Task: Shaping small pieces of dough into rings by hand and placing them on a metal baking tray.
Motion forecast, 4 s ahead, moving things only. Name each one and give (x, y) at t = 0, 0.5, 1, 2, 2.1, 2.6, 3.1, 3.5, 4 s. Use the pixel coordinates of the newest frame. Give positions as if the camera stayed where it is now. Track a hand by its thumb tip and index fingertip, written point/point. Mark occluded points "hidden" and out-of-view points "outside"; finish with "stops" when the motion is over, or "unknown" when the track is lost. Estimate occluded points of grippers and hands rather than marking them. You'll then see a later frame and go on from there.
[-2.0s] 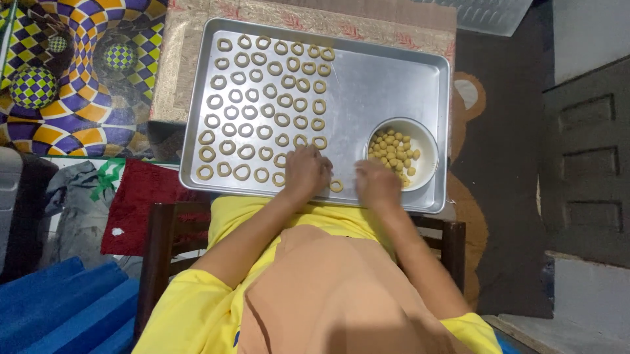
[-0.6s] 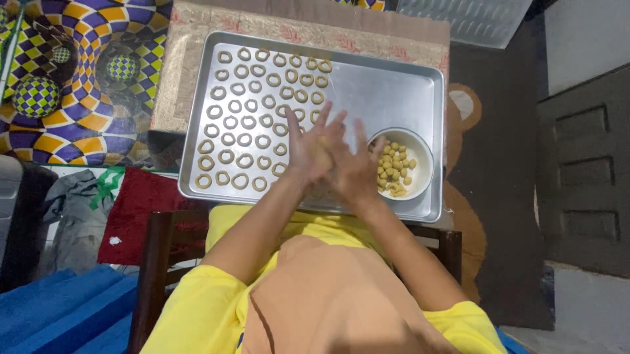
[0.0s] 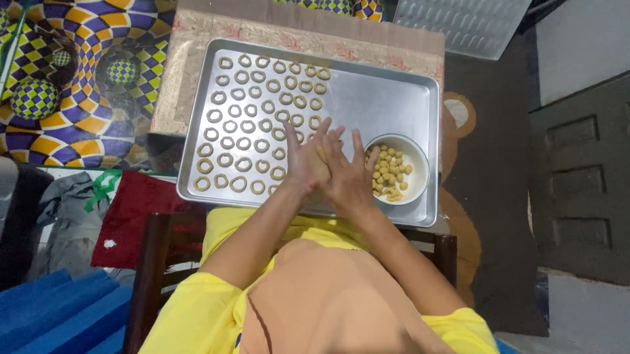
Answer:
right hand: (304, 186)/(323, 137) (306, 183)/(317, 141) (296, 224)/(297, 169) (311, 189)/(319, 139) (300, 223)/(300, 166) (306, 202)/(316, 148) (306, 205)/(312, 155) (321, 177)/(326, 133) (307, 213)/(310, 155)

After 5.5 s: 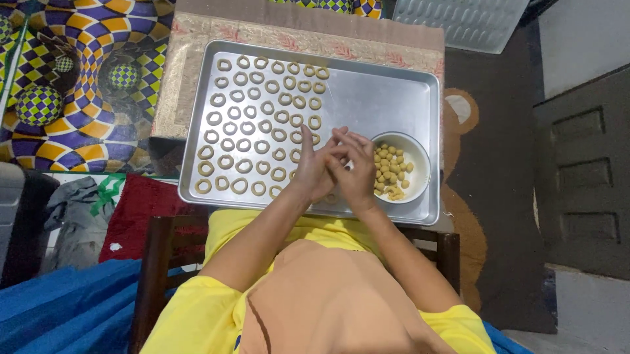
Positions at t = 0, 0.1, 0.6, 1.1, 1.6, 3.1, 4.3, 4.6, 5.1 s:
small yellow dough piece: (332, 164) (333, 158) (327, 145) (334, 160) (335, 186) (330, 179) (329, 179) (329, 179) hidden
left hand: (297, 126)/(348, 126) (319, 128)/(362, 140) (325, 139)/(335, 140) (333, 144)/(341, 142) (326, 174)/(325, 173) (321, 169)/(323, 168) (326, 175)/(325, 178) (327, 170)/(327, 163) (279, 126)/(312, 116)
right hand: (324, 157)/(328, 151) (334, 146)/(338, 145) (360, 186)/(360, 155) (330, 175)/(335, 169) (339, 192)/(342, 187) (337, 173)/(335, 170) (371, 154)/(371, 151) (376, 166)/(378, 162) (306, 195)/(308, 163)

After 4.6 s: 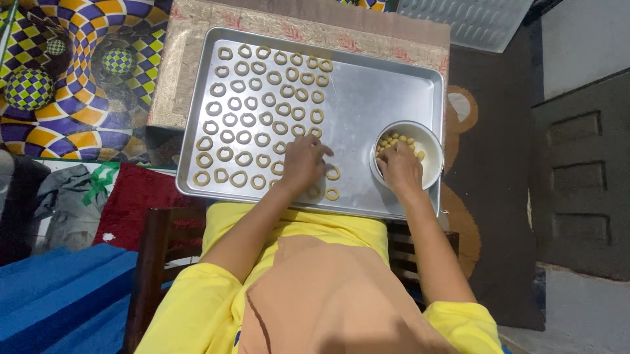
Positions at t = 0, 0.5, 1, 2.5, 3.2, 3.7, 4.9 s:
left hand: (331, 164)/(331, 156) (285, 118)/(319, 108) (270, 116)/(316, 106) (273, 115)/(321, 109) (279, 118)/(328, 114) (279, 120)/(331, 112) (283, 124)/(336, 121)
right hand: (380, 161)/(382, 157) (311, 189)/(314, 156) (298, 199)/(308, 146) (302, 209)/(303, 155) (303, 220)/(299, 164) (308, 214)/(309, 152) (311, 213)/(315, 152)

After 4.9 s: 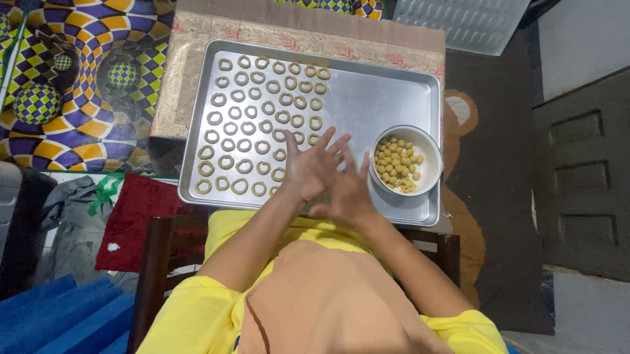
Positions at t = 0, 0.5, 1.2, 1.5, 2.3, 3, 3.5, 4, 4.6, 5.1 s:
small yellow dough piece: hidden (319, 170) (319, 168) (319, 167) (335, 147) (332, 159) stops
left hand: (280, 131)/(331, 127) (282, 134)/(333, 130) (282, 136)/(329, 131) (282, 135)/(333, 132) (336, 142)/(335, 143) (328, 149)/(323, 150) (325, 151)/(323, 152) (325, 154)/(323, 153) (328, 151)/(323, 152) (329, 154)/(331, 155)
right hand: (308, 218)/(311, 158) (313, 201)/(320, 150) (307, 220)/(303, 166) (321, 175)/(327, 145) (328, 164)/(334, 154) (335, 155)/(348, 157) (337, 154)/(337, 153) (339, 154)/(334, 150) (338, 151)/(334, 147) (389, 166)/(390, 159)

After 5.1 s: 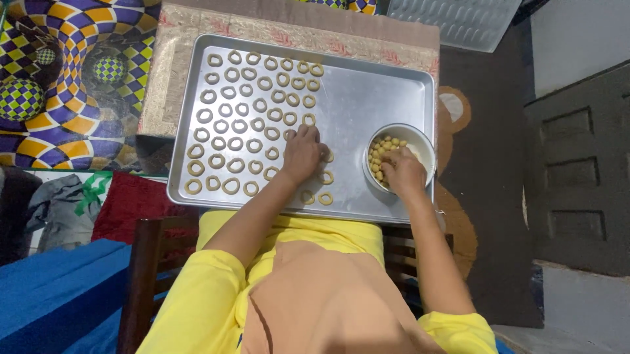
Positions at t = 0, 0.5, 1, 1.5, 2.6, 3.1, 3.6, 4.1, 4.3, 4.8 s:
small yellow dough piece: hidden (354, 153) (315, 163) hidden hidden hidden (318, 166) stops
left hand: (323, 153)/(324, 153) (316, 123)/(344, 120) (271, 125)/(321, 115) (263, 120)/(311, 111) (272, 126)/(320, 117) (277, 123)/(327, 117) (280, 127)/(331, 123) (277, 127)/(328, 124) (279, 125)/(327, 121) (279, 130)/(328, 127)
right hand: (383, 164)/(384, 157) (350, 154)/(352, 150) (302, 199)/(311, 153) (288, 205)/(297, 152) (297, 218)/(297, 161) (301, 219)/(305, 156) (310, 191)/(319, 140) (305, 198)/(314, 146) (302, 219)/(302, 160) (315, 193)/(320, 143)

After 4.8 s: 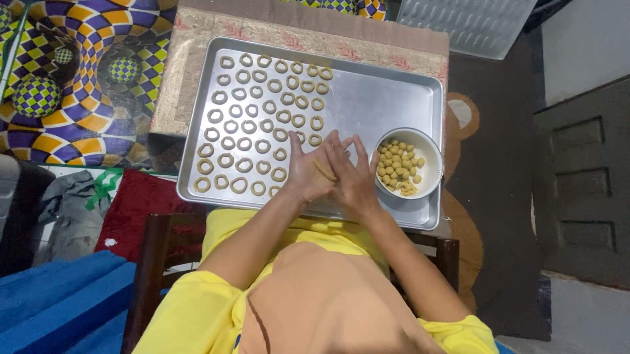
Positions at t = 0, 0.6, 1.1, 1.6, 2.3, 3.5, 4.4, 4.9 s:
small yellow dough piece: (324, 171) hidden hidden (324, 163) (335, 127) (333, 142) (333, 139) hidden
left hand: (287, 132)/(335, 131) (287, 132)/(335, 130) (286, 132)/(333, 129) (291, 126)/(335, 126) (339, 124)/(336, 124) (328, 137)/(324, 136) (313, 118)/(313, 113) (298, 120)/(337, 116)
right hand: (320, 194)/(326, 145) (310, 215)/(310, 161) (311, 218)/(308, 167) (313, 169)/(321, 150) (334, 141)/(340, 130) (338, 141)/(340, 140) (379, 153)/(384, 148) (352, 154)/(354, 147)

